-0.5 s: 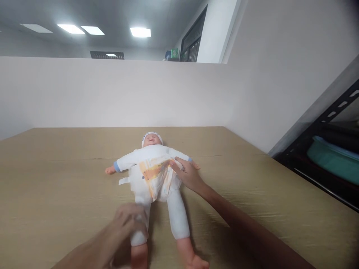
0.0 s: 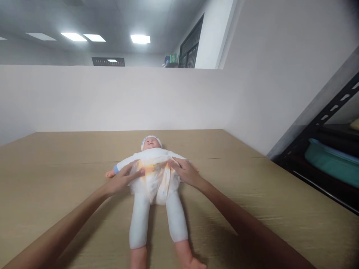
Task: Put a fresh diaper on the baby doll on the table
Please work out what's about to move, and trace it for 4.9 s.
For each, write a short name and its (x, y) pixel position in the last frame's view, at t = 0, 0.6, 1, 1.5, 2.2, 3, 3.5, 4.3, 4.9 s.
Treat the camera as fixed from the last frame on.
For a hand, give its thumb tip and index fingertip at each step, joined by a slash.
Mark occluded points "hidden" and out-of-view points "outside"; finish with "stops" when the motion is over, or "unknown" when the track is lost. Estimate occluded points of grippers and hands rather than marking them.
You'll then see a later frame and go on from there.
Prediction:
right hand: (167, 160)/(175, 169) (167, 159)/(166, 165) (169, 158)/(167, 164) (169, 159)/(172, 168) (172, 167)/(174, 170) (179, 179)/(184, 178) (179, 187)/(187, 186) (177, 171)/(179, 180) (178, 170)/(180, 178)

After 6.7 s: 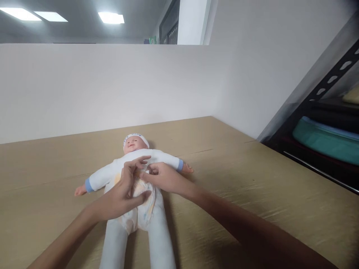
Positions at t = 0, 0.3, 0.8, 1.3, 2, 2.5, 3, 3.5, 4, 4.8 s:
white disposable diaper: (139, 202) (138, 202) (138, 202) (136, 200) (141, 206) (133, 209) (138, 202) stops
left hand: (148, 189)/(144, 170) (148, 190)/(144, 170) (142, 187)/(138, 168) (103, 194)/(103, 190) (104, 195)/(103, 206) (102, 192)/(105, 202) (108, 185)/(110, 196) (116, 184)/(112, 197) (113, 184)/(115, 193) (122, 180)/(124, 188)
right hand: (138, 175)/(152, 180) (145, 177)/(147, 183) (150, 188)/(137, 182) (153, 187)/(139, 184) (101, 208)/(116, 209) (103, 208)/(98, 194) (116, 211)/(102, 174) (114, 212)/(102, 174) (112, 213)/(104, 174) (116, 210)/(103, 174)

